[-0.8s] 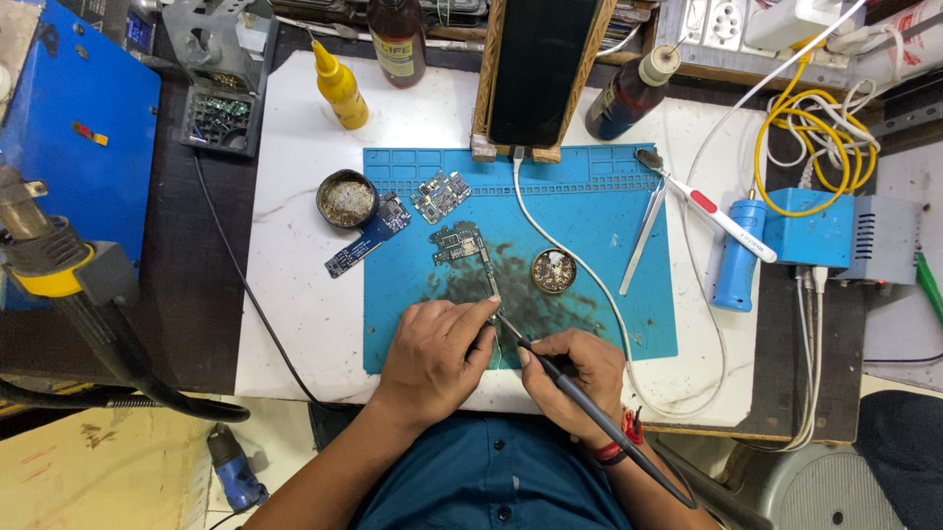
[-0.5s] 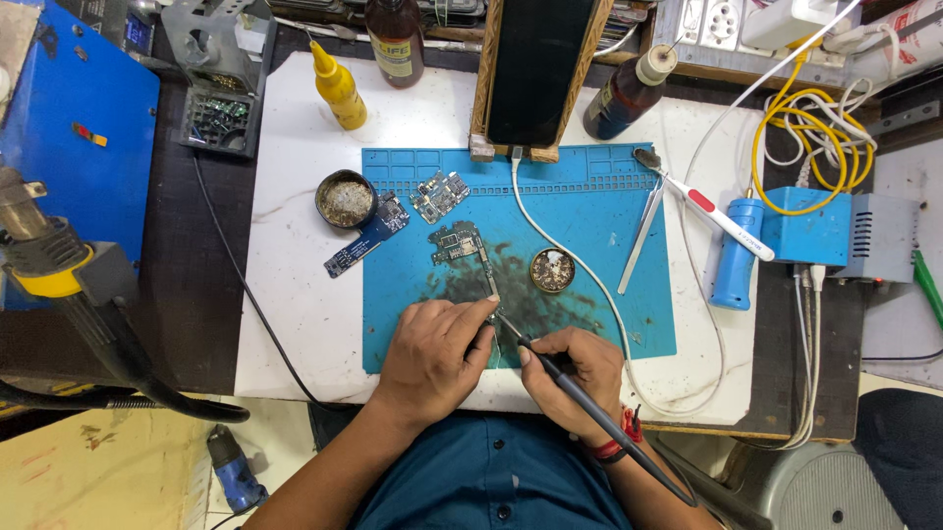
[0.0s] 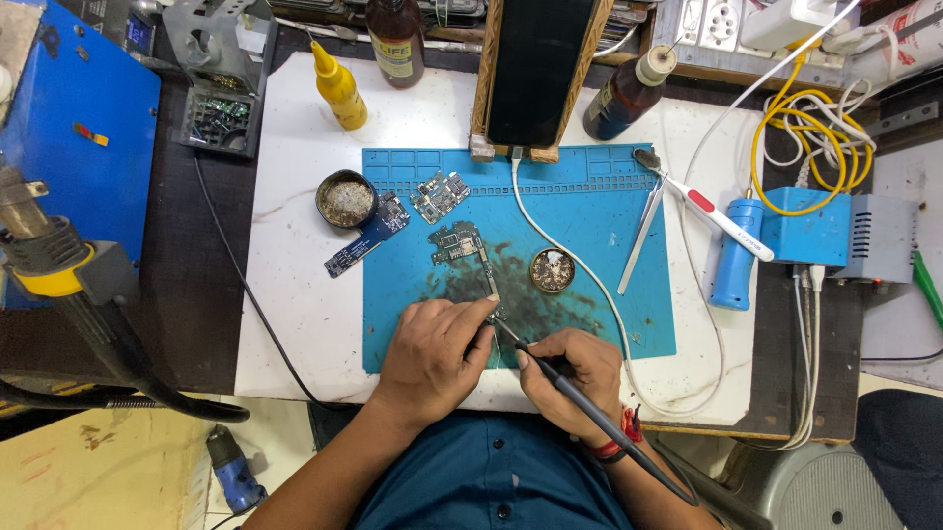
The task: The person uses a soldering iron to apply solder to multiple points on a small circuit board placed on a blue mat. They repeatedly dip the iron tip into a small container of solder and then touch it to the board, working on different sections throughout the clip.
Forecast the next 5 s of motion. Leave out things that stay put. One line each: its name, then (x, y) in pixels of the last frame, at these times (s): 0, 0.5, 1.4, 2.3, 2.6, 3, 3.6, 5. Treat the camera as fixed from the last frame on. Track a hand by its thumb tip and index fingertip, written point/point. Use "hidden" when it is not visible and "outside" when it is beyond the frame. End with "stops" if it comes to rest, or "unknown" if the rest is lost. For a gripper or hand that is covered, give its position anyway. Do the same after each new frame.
black soldering iron: (581, 400) (580, 400) (580, 401) (579, 401) (582, 402) (578, 399) (579, 400) (618, 364)
left hand: (491, 334)/(493, 299) (490, 333)/(494, 298) (489, 334)/(493, 299) (486, 333)/(494, 299) (486, 333)/(493, 298) (487, 333)/(494, 298) (486, 332)/(493, 296) (504, 320)/(493, 276)
right hand: (523, 355)/(535, 350) (522, 355)/(533, 351) (521, 356)/(530, 350) (521, 357)/(532, 352) (525, 354)/(536, 349) (521, 352)/(532, 345) (520, 352)/(531, 345) (573, 315)/(582, 309)

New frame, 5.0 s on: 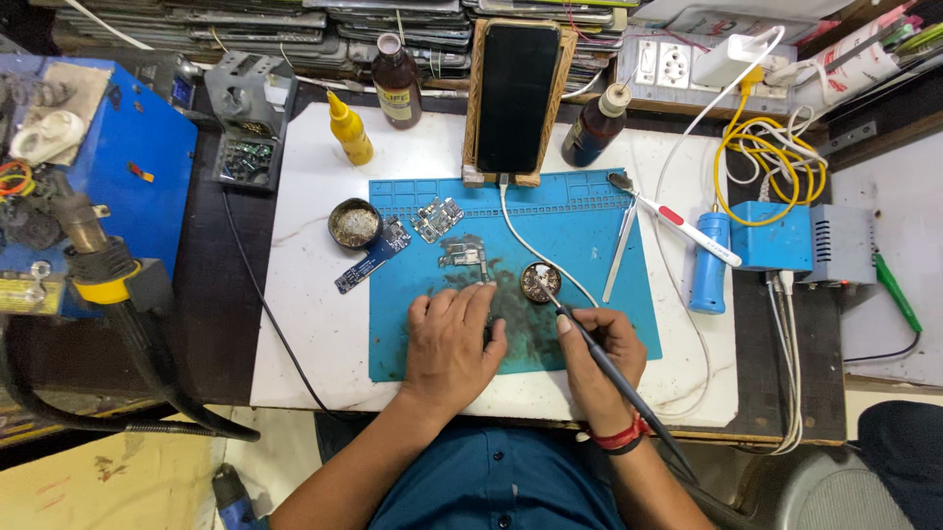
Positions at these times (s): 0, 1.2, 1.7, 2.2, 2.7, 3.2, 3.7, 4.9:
black soldering iron: (607, 365) (609, 353) (543, 373) (530, 371) (530, 371) (531, 371) (542, 329) (564, 343)
L-shaped circuit board: (470, 259) (490, 277) (481, 268) (481, 268) (483, 267) (483, 265) (484, 268) (515, 296)
small round solder tin: (539, 281) (539, 281) (539, 281) (539, 281) (539, 281) (539, 281) (535, 274) (566, 264)
left hand: (500, 325)/(489, 285) (450, 335)/(436, 298) (447, 350)/(440, 317) (448, 348)/(443, 320) (449, 347)/(443, 319) (448, 347)/(443, 318) (451, 342)/(433, 302) (448, 330)/(471, 306)
right hand: (564, 320)/(573, 315) (565, 299)/(576, 298) (487, 340)/(495, 333) (476, 339)/(486, 334) (476, 337)/(485, 332) (475, 336)/(486, 329) (507, 301)/(522, 272) (532, 305)/(530, 286)

